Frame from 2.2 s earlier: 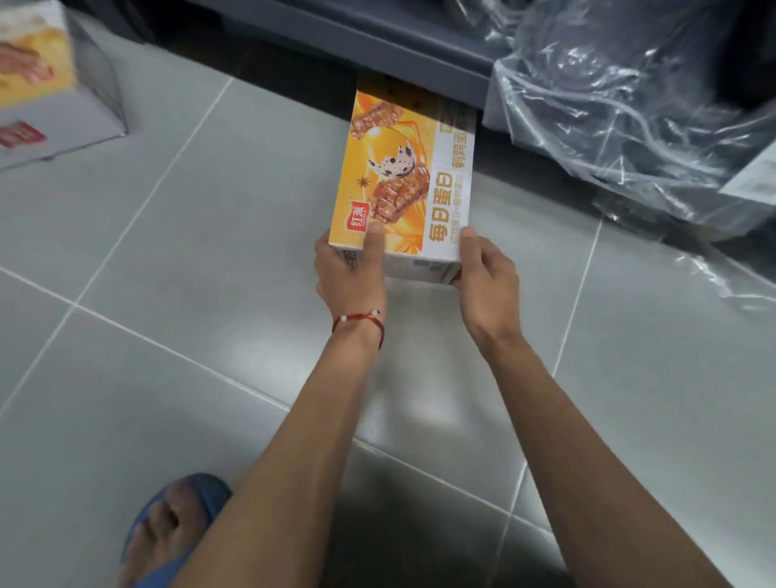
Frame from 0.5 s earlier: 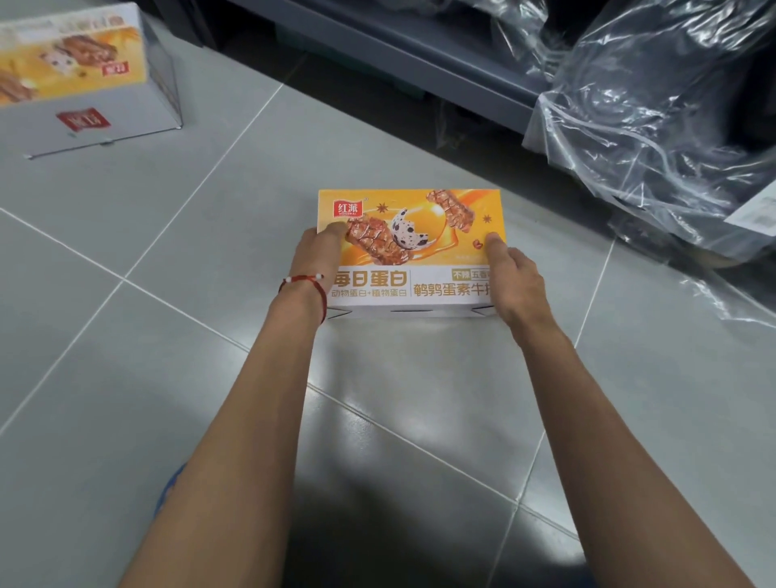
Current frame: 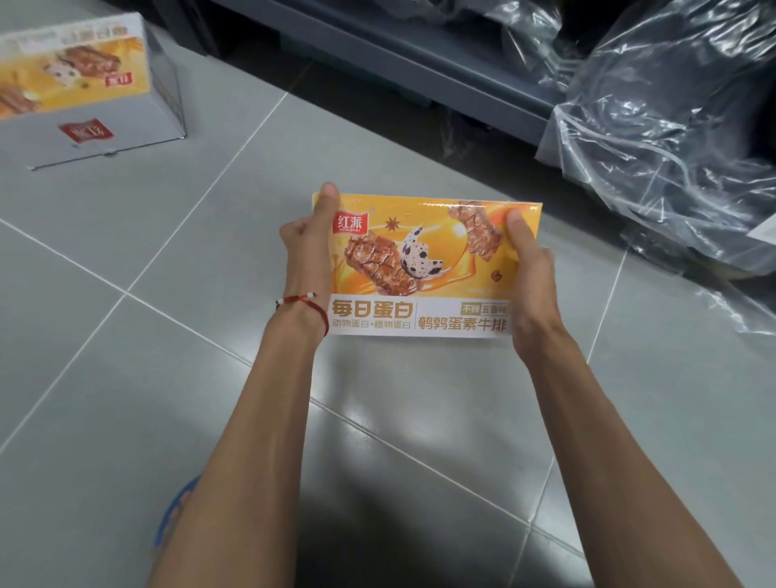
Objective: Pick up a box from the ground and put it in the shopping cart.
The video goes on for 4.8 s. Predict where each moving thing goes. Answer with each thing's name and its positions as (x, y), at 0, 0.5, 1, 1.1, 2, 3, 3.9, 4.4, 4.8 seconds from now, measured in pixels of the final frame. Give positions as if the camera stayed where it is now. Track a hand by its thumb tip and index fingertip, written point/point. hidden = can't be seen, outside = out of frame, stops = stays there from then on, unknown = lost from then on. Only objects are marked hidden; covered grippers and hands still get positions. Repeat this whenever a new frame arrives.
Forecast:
yellow and white snack box: (422, 265) (433, 313) (567, 486) outside hidden hidden hidden hidden hidden
left hand: (335, 190)/(330, 223) (378, 230)/(381, 263) unknown
right hand: (507, 209)/(493, 245) (542, 222)/(497, 266) unknown

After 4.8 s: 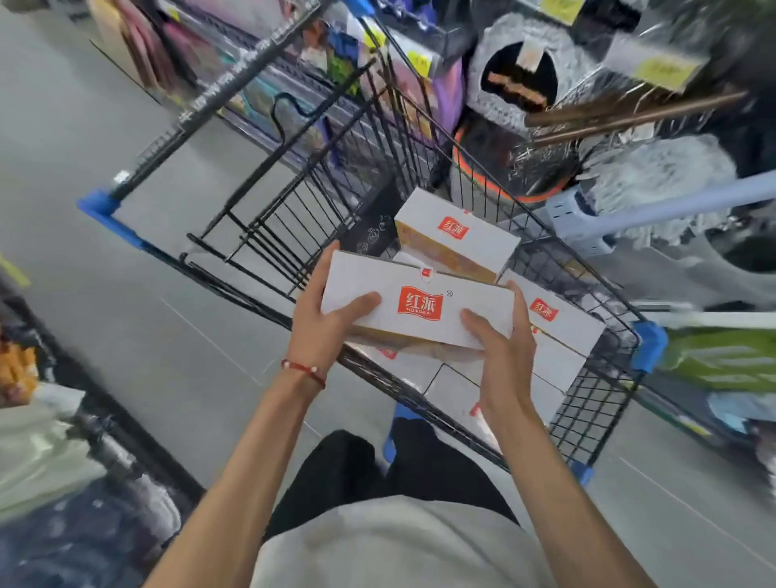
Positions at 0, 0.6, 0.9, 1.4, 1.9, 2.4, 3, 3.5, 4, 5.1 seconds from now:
yellow and white snack box: (418, 306) (427, 295) (430, 295) (432, 291) (431, 284) (434, 263) (434, 263) (434, 263) hidden hidden
left hand: (373, 295)/(343, 246) (397, 262)/(390, 229) (403, 256)/(405, 227) (406, 252)/(409, 219) (410, 249)/(402, 222) (424, 273)/(419, 243) (597, 536)/(627, 532) outside outside outside
right hand: (465, 318)/(502, 281) (448, 283)/(497, 271) (443, 283)/(488, 271) (445, 280)/(491, 266) (457, 285)/(483, 279) (493, 346)/(509, 334) outside outside outside outside

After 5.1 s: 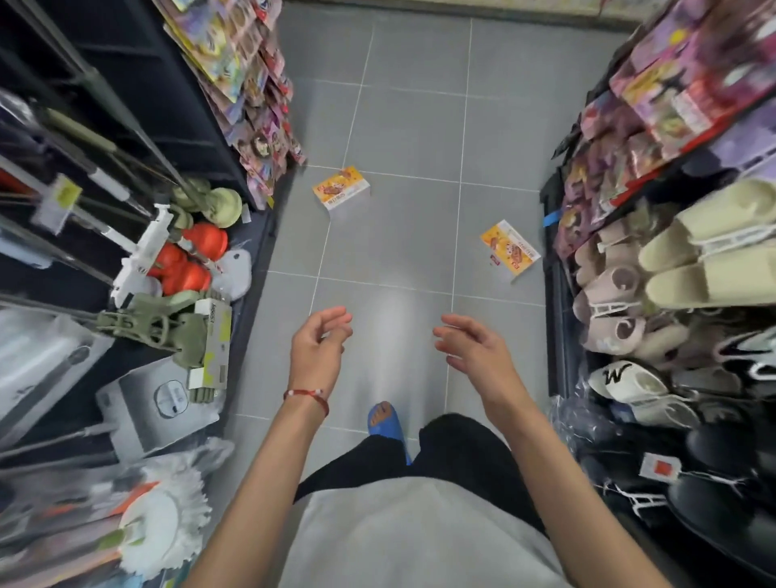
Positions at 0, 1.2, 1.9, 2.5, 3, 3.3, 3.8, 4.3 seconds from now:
yellow and white snack box: (342, 192) (342, 192) (342, 192) (342, 192) (341, 191) (344, 184) (350, 136) (340, 65)
left hand: (346, 330)/(347, 310) (326, 71)/(326, 65) (330, 145)/(330, 139) (326, 179)/(320, 193) (322, 186)/(321, 194) (323, 179)/(321, 187) (314, 116)/(321, 144) (296, 41)/(300, 69)
right hand: (443, 333)/(439, 320) (376, 59)/(373, 62) (368, 127)/(365, 128) (361, 169)/(362, 171) (347, 167)/(350, 176) (351, 160)/(355, 169) (359, 103)/(368, 115) (355, 27)/(356, 45)

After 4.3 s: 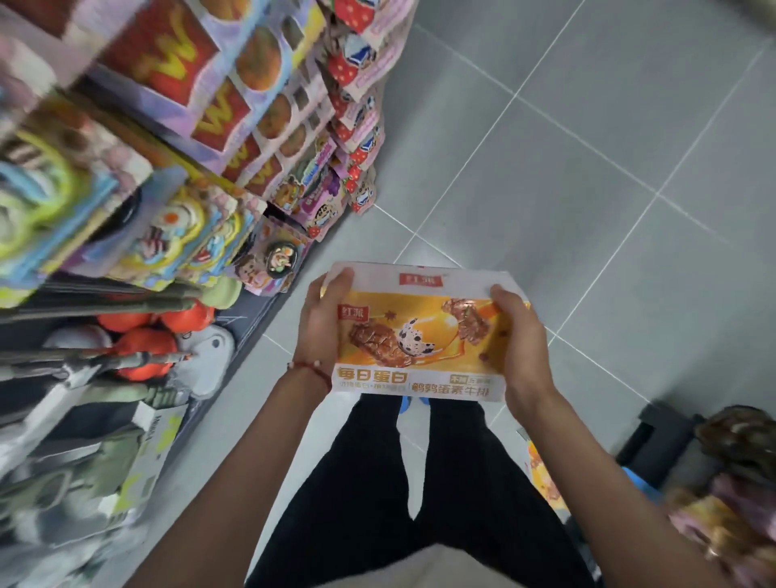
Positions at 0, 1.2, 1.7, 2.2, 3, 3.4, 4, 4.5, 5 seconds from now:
yellow and white snack box: (421, 332) outside outside outside outside outside outside outside outside
left hand: (352, 270)/(354, 276) outside outside outside outside outside outside outside outside
right hand: (490, 291)/(478, 296) (256, 575)/(238, 560) outside outside outside outside outside outside outside

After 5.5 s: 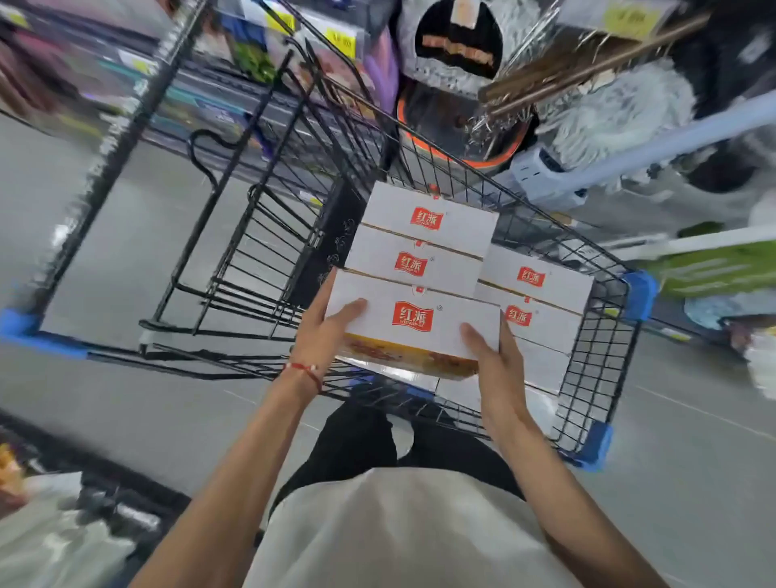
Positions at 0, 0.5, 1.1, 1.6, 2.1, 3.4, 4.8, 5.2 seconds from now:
yellow and white snack box: (412, 325) (400, 317) (402, 315) (406, 315) (413, 301) (413, 301) hidden hidden
left hand: (359, 305)/(343, 273) (359, 299)/(355, 275) (363, 297)/(357, 276) (365, 297)/(356, 274) (362, 300)/(351, 266) outside outside outside
right hand: (462, 328)/(488, 303) (431, 336)/(458, 304) (432, 330)/(456, 301) (433, 330)/(459, 303) (450, 355)/(470, 336) outside outside outside

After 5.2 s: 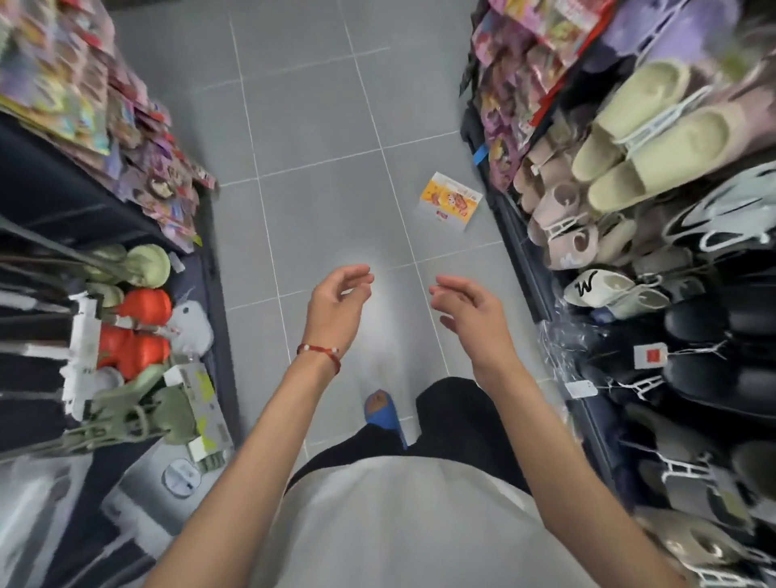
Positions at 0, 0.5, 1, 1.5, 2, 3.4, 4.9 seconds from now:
yellow and white snack box: (450, 201) (450, 201) (450, 201) (450, 201) (450, 201) (445, 196) (387, 64)
left hand: (364, 291)/(370, 272) (399, 129)/(405, 116) (412, 83)/(422, 73) (419, 130)/(423, 128) (422, 195)/(421, 192) (432, 181)/(430, 169) (344, 31)/(351, 27)
right hand: (437, 299)/(435, 282) (461, 138)/(459, 133) (457, 93)/(457, 93) (450, 153)/(450, 151) (454, 217)/(459, 213) (456, 199)/(471, 198) (432, 41)/(428, 42)

